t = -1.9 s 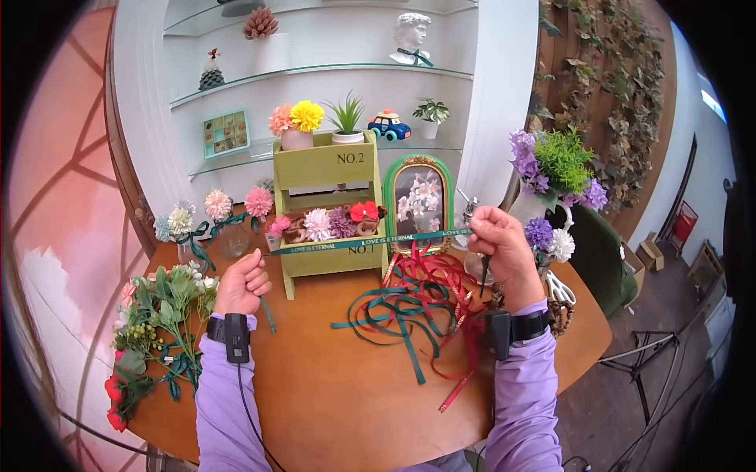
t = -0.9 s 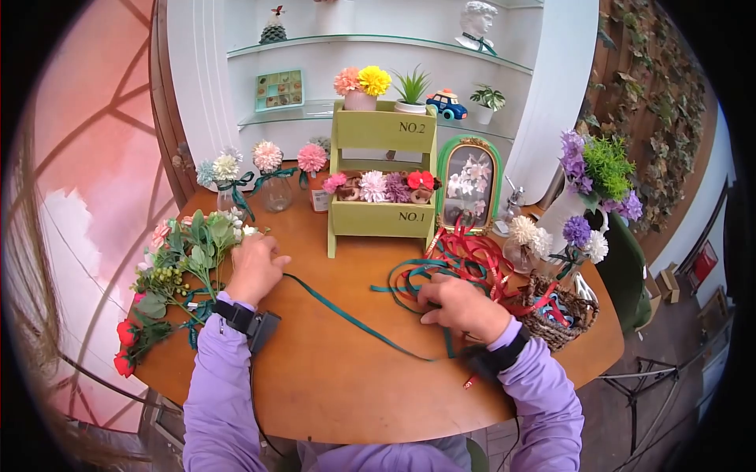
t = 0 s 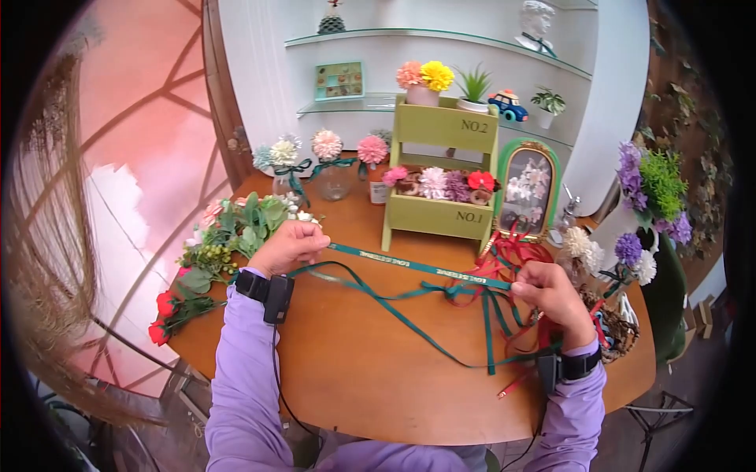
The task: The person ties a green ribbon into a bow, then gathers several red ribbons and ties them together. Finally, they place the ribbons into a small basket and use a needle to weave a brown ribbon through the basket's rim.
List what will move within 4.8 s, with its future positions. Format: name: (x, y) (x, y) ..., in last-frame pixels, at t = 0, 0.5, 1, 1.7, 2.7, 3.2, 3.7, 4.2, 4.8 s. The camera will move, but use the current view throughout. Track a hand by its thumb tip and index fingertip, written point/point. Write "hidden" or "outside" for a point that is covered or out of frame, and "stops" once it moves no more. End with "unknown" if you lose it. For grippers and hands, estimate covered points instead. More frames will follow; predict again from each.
green printed ribbon: (408, 323) (408, 323) (395, 316) (418, 332) (418, 315) (432, 297) (481, 255) (431, 325) (415, 336)
green printed ribbon: (419, 268) (406, 241) (439, 273) (427, 318) hidden hidden hidden hidden hidden
left hand: (327, 238)/(318, 252) (290, 236)/(282, 247) (318, 263)/(315, 254) (325, 259)/(323, 257) (383, 270)/(382, 268) (365, 284)/(362, 283) (313, 215)/(306, 236) (327, 254)/(315, 264) (345, 275)/(336, 276)
right hand: (513, 288)/(522, 292) (580, 240)/(577, 249) (644, 246)/(635, 258) (522, 278)/(534, 257) (422, 327)/(426, 306) (479, 311)/(472, 324) (630, 253)/(616, 275) (531, 323)/(537, 323) (489, 289)/(488, 272)

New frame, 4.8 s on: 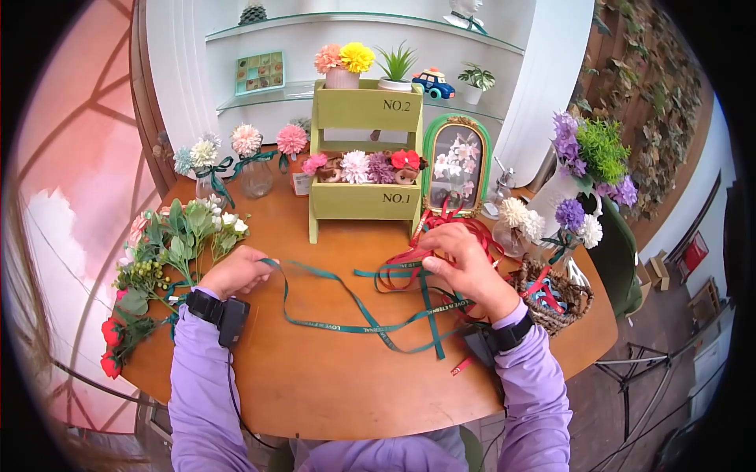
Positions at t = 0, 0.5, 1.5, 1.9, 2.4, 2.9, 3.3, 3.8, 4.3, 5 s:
green printed ribbon: (354, 328) (350, 330) (338, 323) (337, 320) (344, 302) (350, 304) (380, 325) (355, 271) (370, 291) (394, 343)
green printed ribbon: (396, 271) (396, 271) (389, 274) (377, 154) (297, 257) (321, 277) hidden hidden hidden hidden
left hand: (274, 274)/(265, 276) (299, 288)/(289, 289) (298, 264)/(284, 276) (299, 260)/(284, 270) (294, 250)/(310, 274) (310, 283)/(310, 289) (330, 292)/(333, 287) (280, 246)/(266, 265) (273, 267)/(262, 259) (345, 327)/(329, 338)
right hand: (425, 269)/(422, 252) (415, 279)/(410, 262) (405, 269)/(403, 256) (404, 125)/(408, 135) (334, 259)/(342, 261) (387, 262)/(393, 259) (328, 304)/(321, 228) (431, 278)/(439, 296) (458, 309)/(463, 317) (470, 363)/(470, 367)

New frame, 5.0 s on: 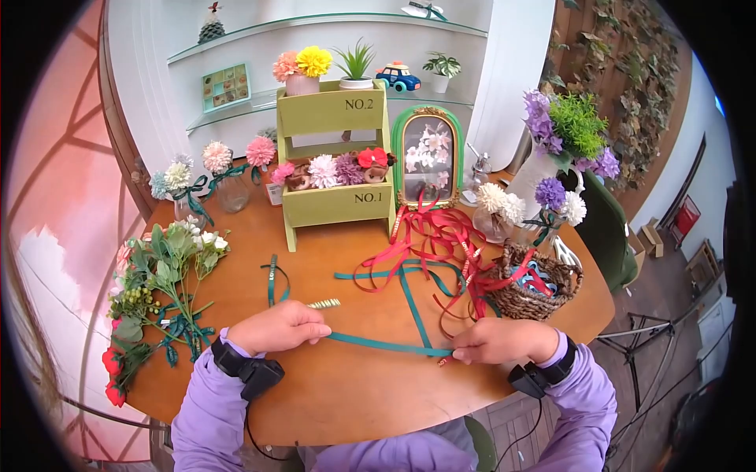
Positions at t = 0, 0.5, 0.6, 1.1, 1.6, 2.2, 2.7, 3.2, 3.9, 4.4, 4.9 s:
green printed ribbon: (378, 345) (381, 348) (379, 347) (367, 351) (338, 348) (306, 354) (289, 317) (339, 347) (346, 340) (313, 379) (315, 374)
green printed ribbon: (405, 281) (406, 279) (403, 279) (398, 287) (349, 263) (323, 284) (316, 314) hidden hidden hidden hidden
red printed ribbon: hidden hidden hidden hidden hidden hidden hidden (392, 259) (401, 238) (367, 272) (334, 275)
left hand: (328, 333)/(314, 345) (335, 334)/(321, 347) (337, 330)/(323, 346) (333, 331)/(328, 330) (278, 290)/(263, 291) (276, 261)/(286, 276) (232, 250)/(244, 260) (219, 253)/(230, 263) (256, 254)/(263, 273) (318, 298)/(327, 311) (289, 281)/(285, 300)
right hand: (458, 357)/(460, 361) (403, 296)/(415, 288) (401, 292)/(410, 289) (417, 298)/(410, 297) (341, 247)/(345, 251) (291, 268)/(293, 271) (326, 337)/(335, 336) (426, 315)/(427, 300) (406, 209)/(409, 217) (325, 319)/(331, 315) (353, 278)/(360, 292)

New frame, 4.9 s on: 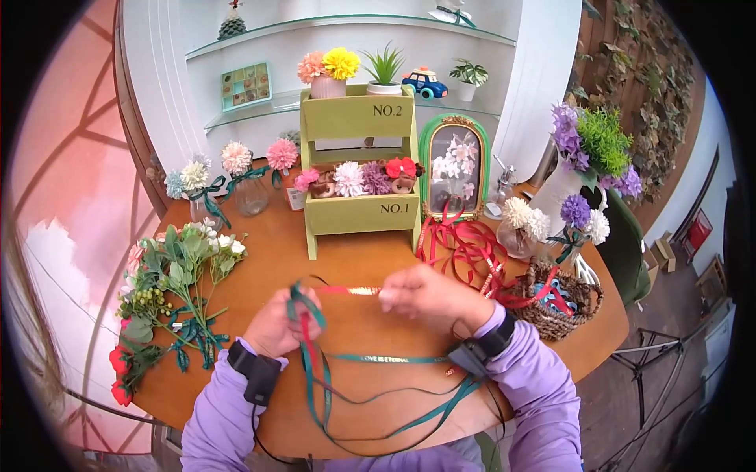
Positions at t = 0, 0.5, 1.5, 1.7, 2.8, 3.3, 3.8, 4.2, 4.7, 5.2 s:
green printed ribbon: (337, 392) (344, 373) (351, 363) (355, 362) (348, 387) (337, 328) (386, 298) (384, 343) (407, 371) (403, 284)
red printed ribbon: (360, 290) (354, 262) (368, 301) (378, 295) (407, 301) (401, 301) (371, 284) (389, 290) stops
left hand: (312, 295)/(308, 314) (260, 264)/(271, 281) (259, 267)/(272, 267) (258, 268)/(270, 268) (310, 277)/(325, 275) (283, 266)/(297, 265) (301, 270)/(290, 262) (361, 318)/(348, 273) (384, 324)/(390, 326) (354, 309)/(356, 332)
right hand: (380, 294)/(385, 308) (428, 245)/(430, 261) (438, 316)/(442, 320) (450, 306)/(453, 309) (339, 366)/(325, 305) (345, 347)/(349, 359) (434, 284)/(446, 304) (390, 329)/(394, 327) (385, 312)/(390, 326) (461, 251)/(472, 277)

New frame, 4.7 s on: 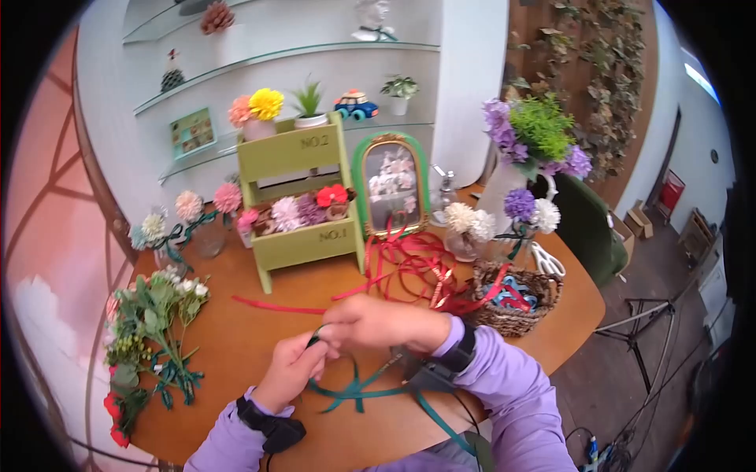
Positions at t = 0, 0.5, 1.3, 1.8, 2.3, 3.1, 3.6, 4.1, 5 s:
green printed ribbon: (354, 387) (328, 308) (298, 335) (311, 356) (280, 365) (275, 364) (295, 371) (310, 369) (310, 360)
green printed ribbon: hidden hidden hidden (283, 315) (286, 277) (288, 306) (294, 303) (287, 324) (445, 203)
left hand: (327, 346)/(334, 347) (294, 336)/(301, 356) (309, 356)/(337, 334) (236, 310)/(257, 295) (197, 297)/(214, 296) (210, 303)/(225, 300) (236, 311)/(251, 309) (227, 311)/(238, 315) (246, 317)/(249, 332)
right hand: (321, 336)/(332, 347) (370, 272)/(389, 294) (306, 331)/(313, 346) (336, 297)/(338, 312) (408, 227)/(414, 242) (317, 384)/(314, 372) (299, 354)/(298, 346) (330, 307)/(329, 312) (497, 169)/(487, 166)

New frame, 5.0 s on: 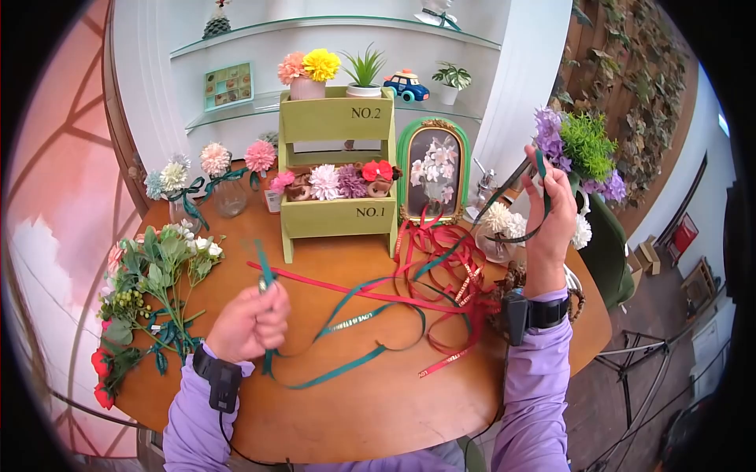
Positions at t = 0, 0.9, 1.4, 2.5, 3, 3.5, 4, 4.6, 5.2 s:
green printed ribbon: (337, 342) (313, 361) (332, 345) (342, 361) (334, 345) (328, 372) (321, 378) (319, 375) (331, 375)
green printed ribbon: (502, 201) (415, 242) stops
left hand: (271, 287)/(272, 304) (240, 273)/(248, 302) (280, 293)/(300, 302) (347, 348)/(357, 331) (280, 297)/(307, 293) (299, 303)/(311, 311) (303, 311)/(313, 325) (306, 312)/(330, 322) (310, 319)/(329, 301)
right hand: (555, 177)/(547, 173) (404, 270)/(400, 257) (347, 343)/(360, 353) (314, 347)/(313, 346) (349, 360)/(357, 359) (332, 367)/(329, 360) (315, 313)/(318, 304) (323, 328)/(320, 321) (326, 312)/(322, 282)

